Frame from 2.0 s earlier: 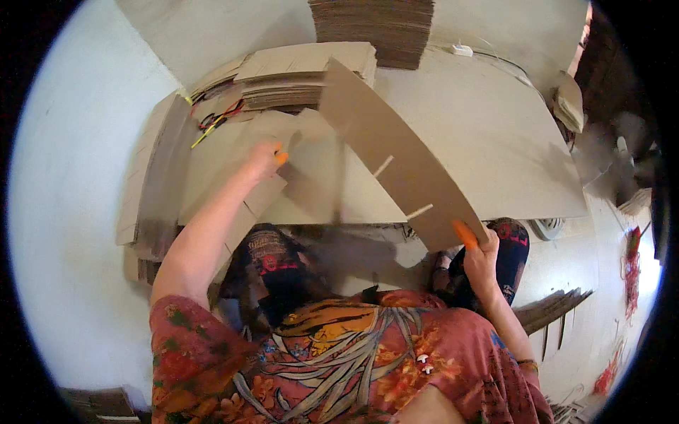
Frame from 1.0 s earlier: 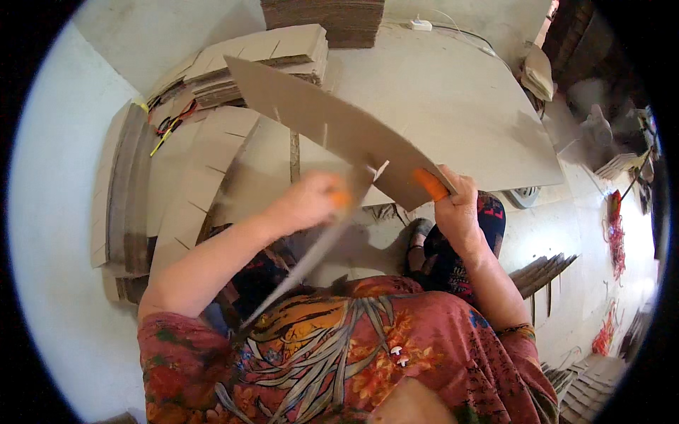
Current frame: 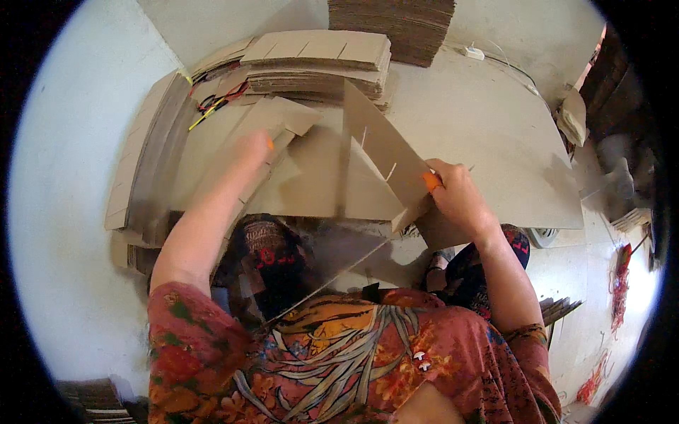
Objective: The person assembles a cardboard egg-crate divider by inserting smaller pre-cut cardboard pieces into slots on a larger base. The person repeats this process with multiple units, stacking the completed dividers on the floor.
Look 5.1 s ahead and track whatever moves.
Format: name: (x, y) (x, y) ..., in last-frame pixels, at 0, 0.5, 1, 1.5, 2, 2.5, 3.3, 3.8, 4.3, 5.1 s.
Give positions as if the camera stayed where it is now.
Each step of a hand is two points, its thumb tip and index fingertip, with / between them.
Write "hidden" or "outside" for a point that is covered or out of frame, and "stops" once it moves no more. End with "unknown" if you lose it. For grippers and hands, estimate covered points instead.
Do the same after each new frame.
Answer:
slotted cardboard divider base strip: (390, 157) (398, 162) (409, 171) (398, 154) (438, 143) (477, 119) hidden hidden (511, 110) (511, 110)
long slotted cardboard strip: (361, 260) (350, 278) (366, 277) (367, 274) (383, 266) (404, 220) (427, 214) stops
long slotted cardboard strip: (255, 175) (323, 236) (343, 233) (337, 243) (361, 221) (386, 189) (382, 184) stops
long slotted cardboard strip: hidden (248, 154) (248, 154) (254, 179) (345, 193) (380, 158) (392, 138) (379, 147) (368, 152) (436, 124)
short slotted cardboard strip: (316, 47) (316, 47) (316, 47) (316, 47) (316, 47) (313, 47) (505, 88) (502, 129) (499, 136) (492, 151)
left hand: (268, 144)/(262, 142) (367, 179)/(373, 168) (274, 156)/(262, 150) (280, 132)/(275, 130) (355, 114)/(351, 107) (344, 68)/(346, 54) (399, 147)/(396, 127) (343, 171)/(343, 163) (328, 157)/(327, 150) (429, 159)/(422, 135)
right hand: (429, 175)/(426, 162) (438, 197)/(432, 183) (447, 198)/(439, 178) (452, 212)/(442, 174) (482, 185)/(469, 152) (503, 137)/(495, 115) (545, 171)/(546, 152) (547, 198)/(545, 188) (542, 210)/(540, 200) (521, 218)/(520, 210)

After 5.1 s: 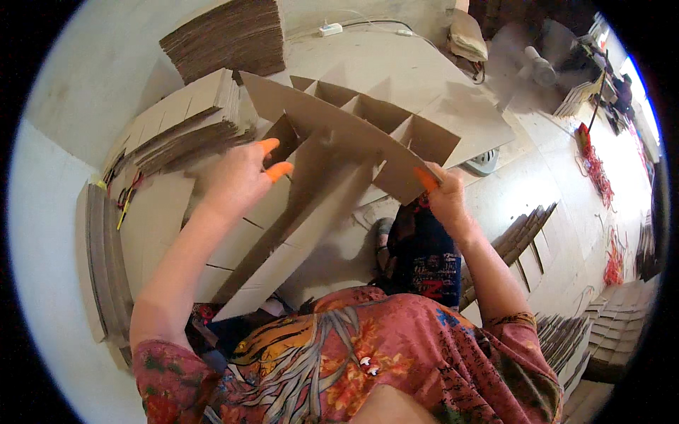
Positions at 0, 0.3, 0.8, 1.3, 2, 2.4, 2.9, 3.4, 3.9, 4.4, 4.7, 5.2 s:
long slotted cardboard strip: (265, 212) (280, 214) (250, 206) (250, 206) (250, 206) (250, 206) (250, 206) (250, 206) (240, 230) (240, 202) stops
long slotted cardboard strip: (274, 136) (274, 136) (283, 127) (261, 165) (218, 203) (218, 203) (218, 203) (218, 203) (218, 203) (228, 191) (228, 190) (185, 184)
short slotted cardboard strip: (342, 129) (348, 134) (346, 132) (335, 136) (318, 118) (301, 116) stops
short slotted cardboard strip: (175, 109) (175, 109) (175, 109) (175, 109) (174, 110) (221, 91) (270, 114) (290, 139) (283, 147) (285, 147) (295, 154) (301, 129)
left hand: (286, 171)/(274, 151) (296, 168)/(289, 170) (297, 145)/(281, 137) (262, 142)/(251, 144) (199, 110)/(196, 105) (239, 125)/(246, 108) (204, 115)/(203, 108) (217, 142)/(216, 139) (265, 181)/(259, 177) (238, 166)/(227, 160) (244, 153)/(235, 158) (197, 114)/(196, 103)
right hand: (420, 172)/(416, 165) (422, 182)/(419, 176) (413, 183)/(414, 163) (414, 175)/(396, 142) (381, 127)/(366, 104) (342, 108)/(336, 100) (371, 138)/(365, 131) (371, 181)/(371, 163) (369, 170)/(342, 139) (377, 175)/(346, 146) (374, 174)/(341, 150) (375, 145)/(351, 121)

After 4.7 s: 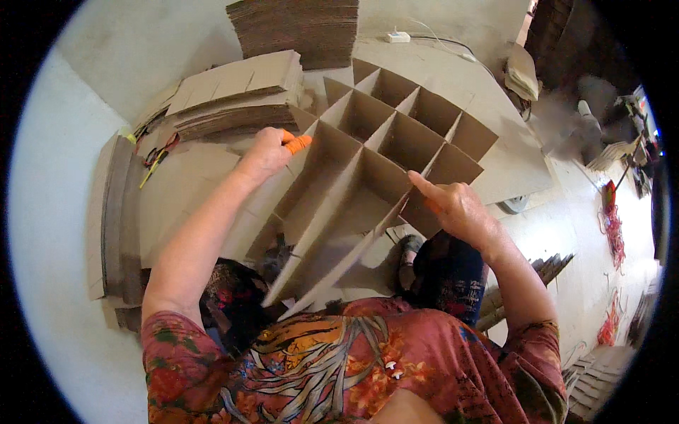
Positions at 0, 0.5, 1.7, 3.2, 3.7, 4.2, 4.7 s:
long slotted cardboard strip: (292, 185) (274, 175) stops
short slotted cardboard strip: (371, 164) (378, 138) (395, 121) stops
short slotted cardboard strip: (233, 82) (225, 84) (346, 158) (349, 146) stops
short slotted cardboard strip: hidden hidden (229, 83) (235, 86) (337, 143) (353, 155) (351, 161)
left hand: (306, 146)/(292, 148) (254, 91)/(254, 79) (274, 127)/(270, 121) (255, 106)/(253, 90) (254, 114)/(249, 103) (269, 128)/(269, 122) (344, 245)/(340, 237)
right hand: (440, 202)/(416, 171) (444, 172)/(428, 143) (425, 210)/(422, 197) (402, 156)/(407, 131) (430, 204)/(426, 189) (422, 218)/(418, 207) (420, 208)/(415, 197)

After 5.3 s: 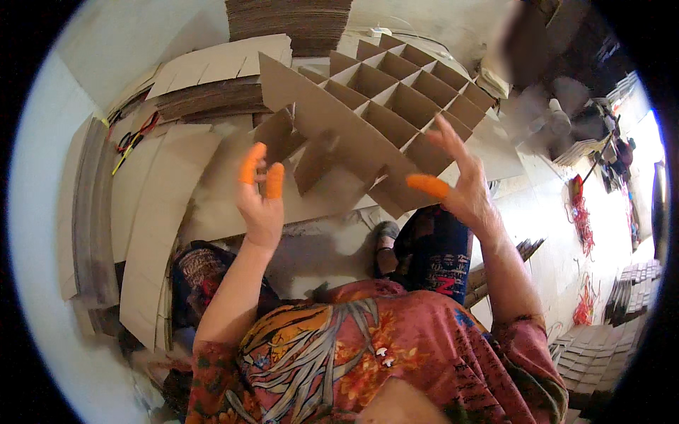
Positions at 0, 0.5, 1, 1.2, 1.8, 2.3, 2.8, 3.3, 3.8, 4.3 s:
slotted cardboard divider base strip: (443, 74) (443, 74) (443, 74) (443, 74) (418, 109) (581, 199) (504, 282) (530, 260) stops
long slotted cardboard strip: (276, 136) (288, 141) (286, 142) (295, 145) hidden hidden hidden hidden hidden hidden
short slotted cardboard strip: (339, 132) (346, 144) (342, 142) (345, 156) hidden hidden hidden hidden hidden hidden
slotted cardboard divider base strip: (217, 64) (217, 64) (217, 64) (217, 64) (217, 64) (217, 64) (217, 64) (231, 52) (349, 147) (351, 156)
long slotted cardboard strip: (161, 217) (161, 217) (161, 217) (161, 217) (161, 217) (161, 217) (161, 217) (161, 217) (161, 217) (175, 166)
left hand: (284, 169)/(262, 148) (277, 156)/(275, 155) (273, 155)/(271, 161) (273, 156)/(268, 167) (378, 212)/(373, 175) (341, 239)/(345, 228) (307, 193)/(311, 184) (266, 63)/(266, 50) (351, 226)/(373, 208) (197, 167)/(189, 172)
right hand: (413, 178)/(436, 118) (386, 152)/(356, 122) (378, 146)/(357, 120) (370, 161)/(350, 137) (390, 151)/(414, 137) (556, 207)/(572, 184) (490, 302)/(496, 299) (494, 252)/(508, 247) (412, 203)/(405, 184) (409, 204)/(405, 200)

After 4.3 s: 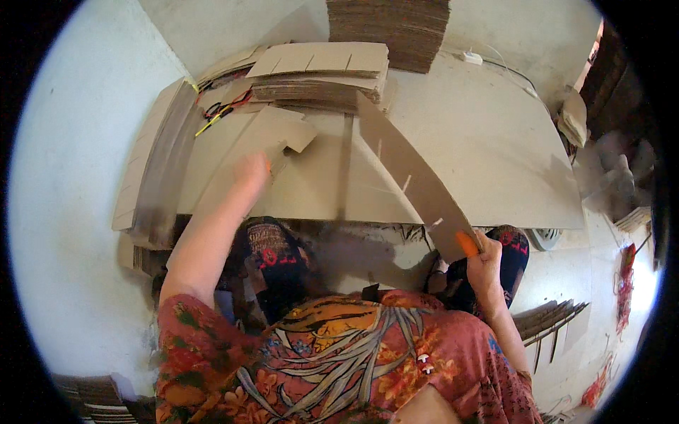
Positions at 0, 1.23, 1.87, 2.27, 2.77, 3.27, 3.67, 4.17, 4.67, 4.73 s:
slotted cardboard divider base strip: (416, 180) (394, 173) (394, 151) (414, 173) (403, 165) (419, 166) (463, 138) (487, 119) (539, 154) (539, 154)
long slotted cardboard strip: (249, 159) (388, 255) (369, 272) (389, 265) (376, 268) (393, 267) (405, 232) (418, 214) stops
long slotted cardboard strip: hidden (264, 169) (323, 232) (345, 237) (350, 240) (369, 229) (403, 189) (432, 175) stops
long slotted cardboard strip: hidden hidden (249, 160) (249, 160) (258, 175) (332, 205) (382, 172) (413, 151) stops
left hand: (270, 163)/(261, 166) (324, 163)/(316, 139) (363, 182)/(360, 182) (310, 159)/(292, 139) (269, 146)/(265, 147) (368, 138)/(365, 135) (351, 86)/(344, 59) (338, 71)/(335, 70) (348, 70)/(345, 68) (346, 64)/(344, 64)
right hand: (461, 236)/(459, 231) (442, 204)/(452, 175) (443, 196)/(441, 196) (448, 196)/(444, 184) (453, 208)/(444, 180) (467, 199)/(456, 175) (493, 157)/(486, 140) (502, 130)/(507, 114) (480, 162)/(471, 154) (483, 169)/(474, 160)

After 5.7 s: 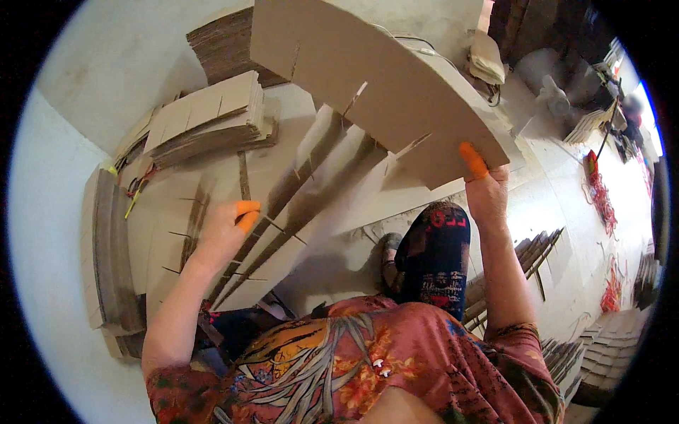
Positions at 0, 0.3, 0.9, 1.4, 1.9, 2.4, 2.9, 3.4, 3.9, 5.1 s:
long slotted cardboard strip: (286, 217) (286, 217) (286, 217) (286, 217) (302, 224) (295, 233) (279, 218) stops
long slotted cardboard strip: (265, 196) (264, 193) (256, 203) (307, 146) (307, 146) (307, 146) (278, 179) (253, 188) (226, 166) (226, 166)
short slotted cardboard strip: (371, 79) (368, 97) (361, 136) (352, 135) (366, 147) (368, 156) (360, 155) (350, 156) (358, 131) (356, 119)
short slotted cardboard strip: (202, 108) (202, 108) (202, 108) (202, 108) (202, 108) (202, 108) (202, 108) (202, 108) (200, 110) (309, 137)
left hand: (254, 216)/(257, 206) (238, 222)/(239, 213) (225, 213)/(226, 205) (329, 202)/(331, 179) (334, 184)/(322, 173) (336, 169)/(322, 162) (282, 155)/(278, 152) (282, 143)/(274, 144) (226, 112)/(225, 104) (246, 123)/(247, 121)
right hand: (460, 153)/(459, 138) (456, 157)/(451, 148) (441, 173)/(436, 166) (427, 177)/(424, 169) (432, 201)/(437, 170) (435, 197)/(422, 167) (430, 191)/(412, 163) (415, 172)/(392, 147) (411, 145)/(399, 123) (396, 179)/(393, 169)

